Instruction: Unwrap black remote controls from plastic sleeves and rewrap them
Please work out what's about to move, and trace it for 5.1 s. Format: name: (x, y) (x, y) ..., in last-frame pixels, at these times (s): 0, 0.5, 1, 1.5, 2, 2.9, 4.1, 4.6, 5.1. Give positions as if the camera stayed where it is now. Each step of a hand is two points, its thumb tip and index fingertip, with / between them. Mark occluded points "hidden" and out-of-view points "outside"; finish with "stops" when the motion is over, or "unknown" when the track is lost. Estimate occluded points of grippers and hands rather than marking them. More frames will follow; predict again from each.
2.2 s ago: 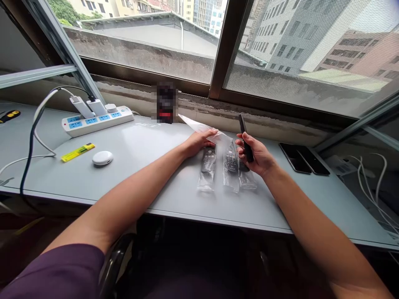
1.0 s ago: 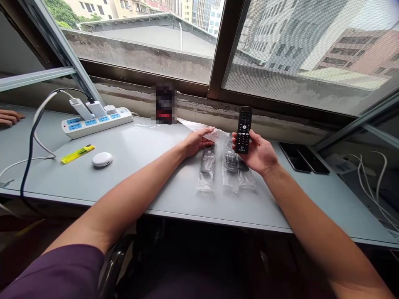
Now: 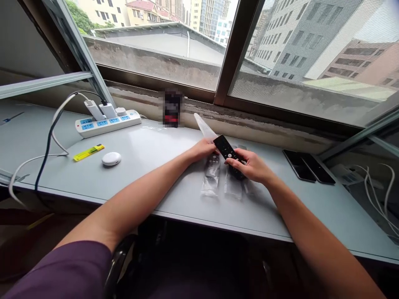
black remote control: (230, 156) (243, 148) (253, 142) (255, 135) (248, 142) (232, 150) (221, 140) (220, 139) (218, 141)
left hand: (227, 146)/(221, 148) (226, 138)/(222, 141) (221, 133)/(219, 136) (218, 130)/(216, 133) (215, 129)/(213, 130) (213, 128)/(214, 127) (229, 143)/(229, 136) (230, 143)/(228, 136) (230, 148)/(230, 139)
right hand: (227, 158)/(228, 158) (244, 139)/(240, 146) (251, 134)/(247, 138) (252, 137)/(256, 132) (242, 145)/(250, 135) (230, 156)/(234, 138) (234, 150)/(237, 137) (242, 143)/(240, 142) (240, 143)/(238, 144)

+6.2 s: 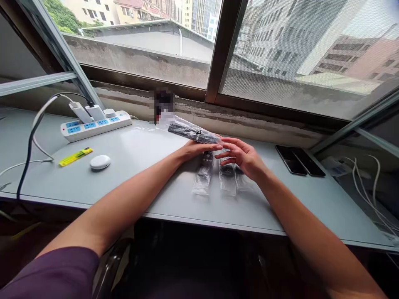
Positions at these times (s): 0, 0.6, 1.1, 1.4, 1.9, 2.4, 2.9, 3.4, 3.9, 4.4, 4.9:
left hand: (222, 148)/(223, 141) (222, 149)/(223, 145) (223, 148)/(223, 147) (223, 147)/(222, 148) (223, 147)/(219, 151) (222, 147)/(222, 148) (222, 147)/(223, 148) stops
right hand: (228, 147)/(220, 141) (221, 152)/(215, 145) (224, 150)/(217, 144) (225, 150)/(218, 143) (223, 152)/(216, 144) (221, 153)/(215, 144) (220, 156)/(215, 145) stops

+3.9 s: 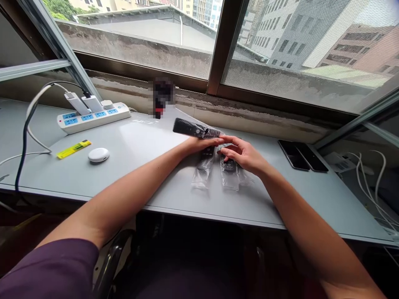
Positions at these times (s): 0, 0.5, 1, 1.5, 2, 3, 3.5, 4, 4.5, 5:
left hand: (225, 141)/(225, 142) (223, 142)/(225, 143) (224, 142)/(226, 144) (225, 142)/(225, 145) (222, 134)/(223, 139) (220, 131)/(226, 137) (223, 137)/(225, 142) (221, 128)/(226, 137) (222, 128)/(225, 137) (222, 133)/(226, 140)
right hand: (221, 151)/(216, 139) (220, 151)/(217, 140) (220, 151)/(217, 140) (219, 151)/(216, 140) (227, 137)/(225, 136) (228, 139)/(223, 138) (228, 140)/(223, 143) (228, 140)/(226, 145) (220, 151)/(217, 148) (224, 146)/(219, 145)

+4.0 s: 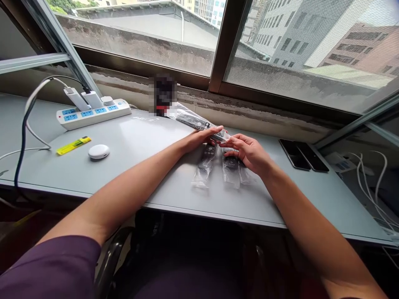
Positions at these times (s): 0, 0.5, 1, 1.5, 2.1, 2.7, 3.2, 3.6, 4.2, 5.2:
left hand: (223, 127)/(228, 135) (224, 126)/(226, 136) (224, 131)/(228, 139) (225, 134)/(225, 141) (228, 138)/(226, 145) (227, 137)/(225, 141) (227, 137)/(225, 141) (227, 137)/(226, 141) (228, 136)/(227, 140) (224, 128)/(226, 138)
right hand: (230, 138)/(228, 143) (222, 149)/(219, 146) (226, 144)/(220, 143) (223, 147)/(219, 146) (221, 148)/(220, 148) (222, 147)/(221, 147) (222, 148)/(221, 148) (221, 148)/(221, 148) (217, 157)/(218, 152) (222, 146)/(223, 146)

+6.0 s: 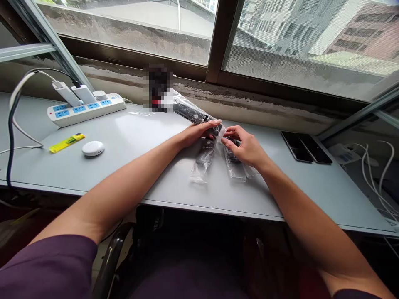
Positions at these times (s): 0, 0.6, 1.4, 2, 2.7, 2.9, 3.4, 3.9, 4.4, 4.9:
black remote control: (195, 118) (195, 117) (195, 118) (196, 118) (197, 120) (198, 120) (200, 120) (200, 119) (200, 120) (203, 120)
right hand: (222, 140)/(223, 134) (221, 147)/(218, 133) (222, 145)/(220, 133) (220, 143)/(221, 132) (222, 135)/(226, 127) (221, 137)/(224, 131) (228, 131)/(230, 129) (226, 132)/(227, 131) (224, 136)/(224, 135) (218, 147)/(220, 150)

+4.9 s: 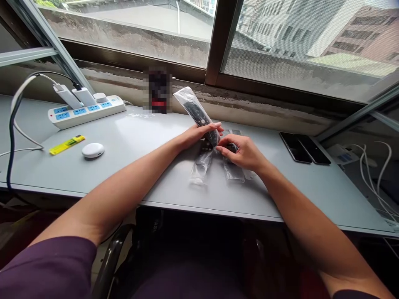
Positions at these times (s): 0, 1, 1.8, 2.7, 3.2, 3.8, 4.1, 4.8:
right hand: (217, 148)/(219, 151) (216, 152)/(217, 154) (216, 153)/(218, 156) (219, 145)/(219, 150) (222, 138)/(222, 142) (221, 140)/(221, 142) stops

